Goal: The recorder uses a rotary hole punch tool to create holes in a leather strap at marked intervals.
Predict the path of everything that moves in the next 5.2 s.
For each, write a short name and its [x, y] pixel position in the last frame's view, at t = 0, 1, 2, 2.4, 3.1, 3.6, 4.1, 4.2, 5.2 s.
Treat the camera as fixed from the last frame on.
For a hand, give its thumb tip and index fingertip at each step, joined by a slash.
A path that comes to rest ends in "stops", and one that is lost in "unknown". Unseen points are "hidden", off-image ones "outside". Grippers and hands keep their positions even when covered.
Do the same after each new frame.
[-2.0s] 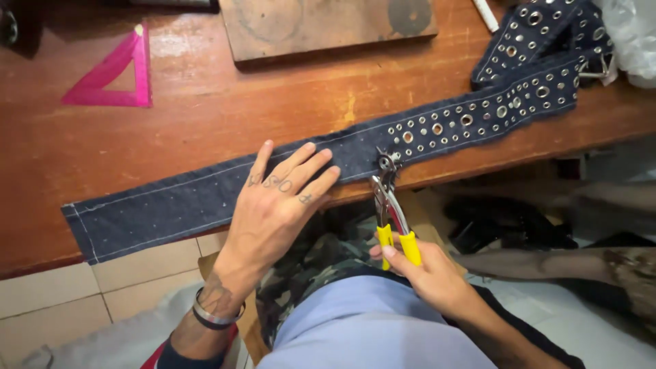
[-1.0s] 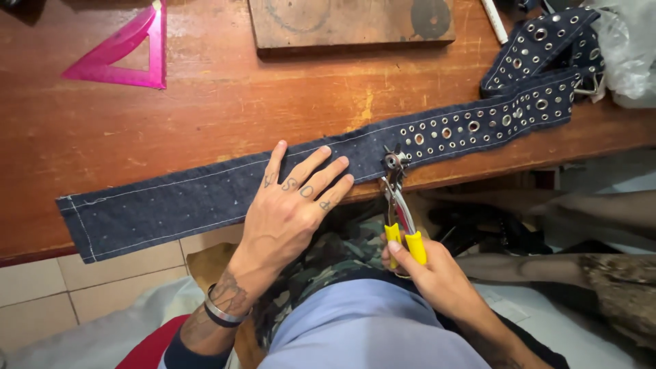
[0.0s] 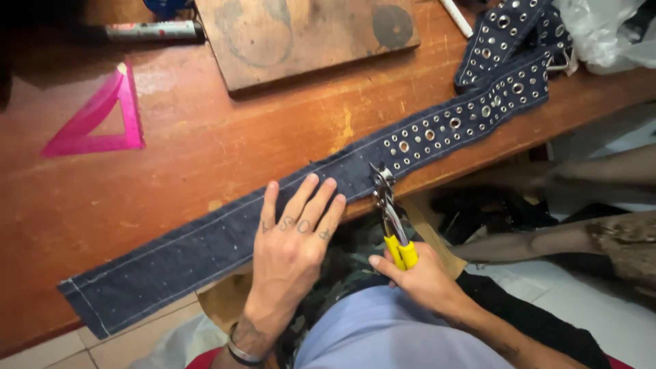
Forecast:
dark denim belt with metal eyelets: [387, 153] [387, 151] [387, 152] [391, 152] [417, 146] [412, 144] stops
left hand: [324, 225]/[338, 196] [332, 220]/[334, 193] [334, 221]/[332, 194] [335, 221]/[331, 191] [339, 202]/[334, 162] [338, 206]/[339, 169] stops
right hand: [373, 262]/[388, 268] [380, 261]/[372, 263] [377, 260]/[383, 279] [364, 264]/[378, 277] [398, 252]/[383, 252] [384, 257]/[372, 254] [385, 254]/[374, 260] [384, 255]/[374, 262] [385, 255]/[375, 266]

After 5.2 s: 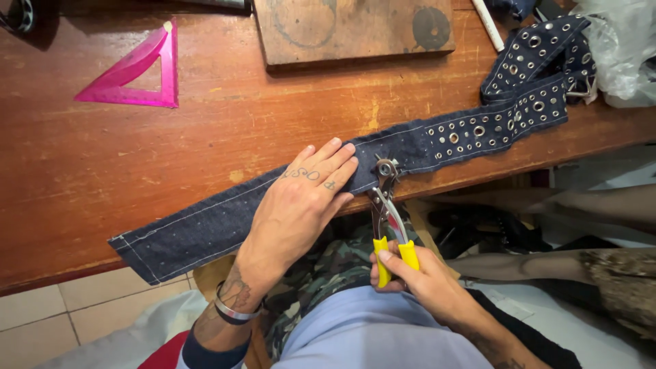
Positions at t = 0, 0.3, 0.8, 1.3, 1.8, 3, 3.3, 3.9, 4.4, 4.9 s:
rotary hole punch with yellow handles: [387, 218] [387, 219] [388, 215] [461, 186] [428, 209] [422, 205] [427, 207] [423, 214] [414, 217] [414, 216]
dark denim belt with metal eyelets: [427, 144] [430, 145] [432, 143] [462, 127] [468, 139] stops
left hand: [349, 198]/[354, 161] [349, 200]/[357, 162] [349, 200]/[357, 161] [382, 174]/[392, 138] [385, 180]/[399, 141] [387, 181]/[402, 141] [362, 186]/[378, 143] [345, 229]/[357, 205] stops
right hand: [385, 253]/[374, 264] [381, 250]/[380, 271] [373, 255]/[381, 268] [451, 219]/[436, 219] [427, 247]/[415, 250] [416, 236]/[419, 256] [407, 245]/[422, 262] [421, 252]/[406, 255] [414, 251]/[401, 253] [409, 250]/[413, 269]

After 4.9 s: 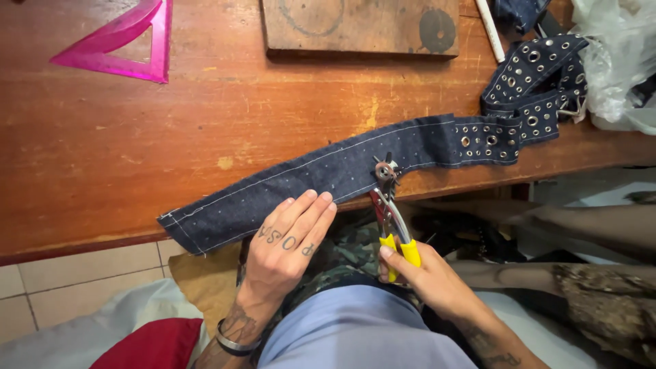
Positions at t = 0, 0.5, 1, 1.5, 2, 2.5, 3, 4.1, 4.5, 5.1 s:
rotary hole punch with yellow handles: [391, 217] [390, 217] [387, 221] [381, 224] [383, 223] [381, 224] [383, 221] [369, 222] stops
left hand: [317, 228]/[331, 205] [318, 228]/[330, 205] [316, 226]/[329, 203] [317, 232]/[331, 205] [317, 231]/[331, 206] [318, 232]/[330, 207] [301, 234]/[314, 211] [293, 227]/[305, 204] stops
right hand: [383, 251]/[386, 271] [370, 253]/[385, 272] [381, 259]/[366, 257] [374, 259]/[368, 262] [375, 256]/[372, 266] [362, 262]/[381, 282] [368, 258]/[364, 265] [361, 256]/[356, 262] [360, 256]/[358, 263] [359, 256]/[363, 275]

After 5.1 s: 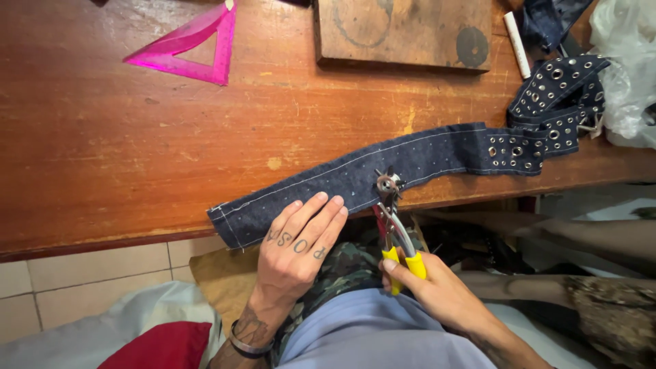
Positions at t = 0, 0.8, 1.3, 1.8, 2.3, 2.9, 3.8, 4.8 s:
rotary hole punch with yellow handles: [395, 231] [394, 232] [394, 226] [440, 214] [417, 222] stops
dark denim belt with metal eyelets: [479, 149] [477, 151] [494, 156] [509, 153] [474, 151] stops
left hand: [328, 232]/[343, 209] [327, 235]/[342, 211] [344, 235]/[352, 211] [377, 224]/[392, 200] [348, 232]/[368, 206] [322, 230]/[330, 208] stops
right hand: [385, 263]/[388, 282] [385, 263]/[397, 285] [376, 265]/[392, 283] [428, 254]/[418, 252] [416, 263]/[406, 260] [418, 260]/[406, 261] [416, 257]/[407, 261] [413, 255]/[411, 268]

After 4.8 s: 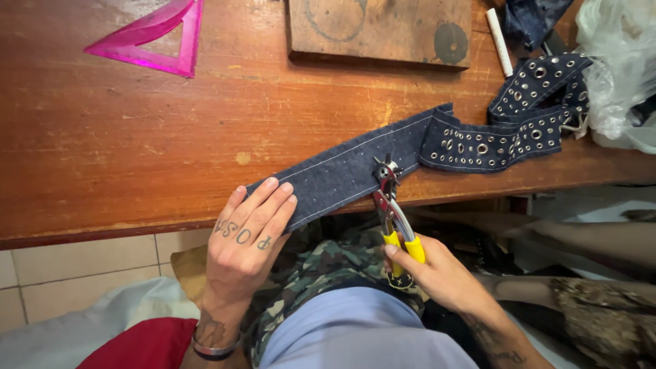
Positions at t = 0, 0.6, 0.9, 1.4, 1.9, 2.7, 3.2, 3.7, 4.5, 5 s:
rotary hole punch with yellow handles: [393, 214] [392, 216] [393, 218] [388, 219] [375, 222] [377, 229] [378, 222] [363, 227] [356, 230] [359, 233]
left hand: [286, 223]/[292, 199] [284, 223]/[290, 199] [283, 221]/[291, 199] [281, 220]/[287, 196] [283, 226]/[289, 198] [283, 223]/[291, 200] [284, 223]/[291, 199] [278, 218]/[285, 195] [270, 224]/[279, 199] [300, 284]/[276, 277]
right hand: [387, 249]/[386, 262] [375, 256]/[390, 273] [372, 252]/[388, 272] [379, 254]/[365, 249] [369, 254]/[360, 258] [366, 259]/[371, 279] [359, 257]/[370, 276] [355, 262]/[347, 264] [347, 264]/[353, 287] [336, 277]/[353, 285]

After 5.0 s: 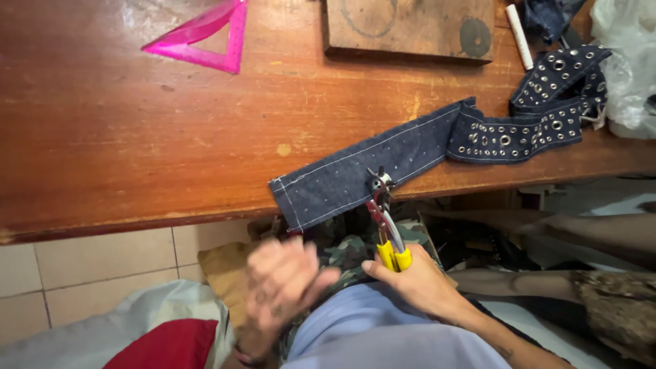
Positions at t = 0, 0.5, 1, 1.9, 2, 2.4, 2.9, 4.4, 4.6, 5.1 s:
rotary hole punch with yellow handles: [385, 222] [382, 217] [427, 206] [412, 209] [412, 209] [412, 209] [412, 210] [398, 223] stops
dark denim belt with metal eyelets: [468, 134] [468, 134] [481, 116] [490, 113] [490, 114] [488, 113] [488, 114] [484, 115] stops
left hand: [337, 270]/[317, 261] [411, 247]/[417, 243] [371, 253]/[381, 242] [339, 206]/[350, 182] stops
right hand: [366, 266]/[382, 274] [375, 265]/[374, 255] [410, 244]/[413, 254] [412, 251]/[397, 246] [413, 250]/[398, 247] [410, 244]/[401, 248] [409, 245]/[400, 252] [393, 256]/[383, 255] [394, 254]/[387, 258] [390, 254]/[392, 269]

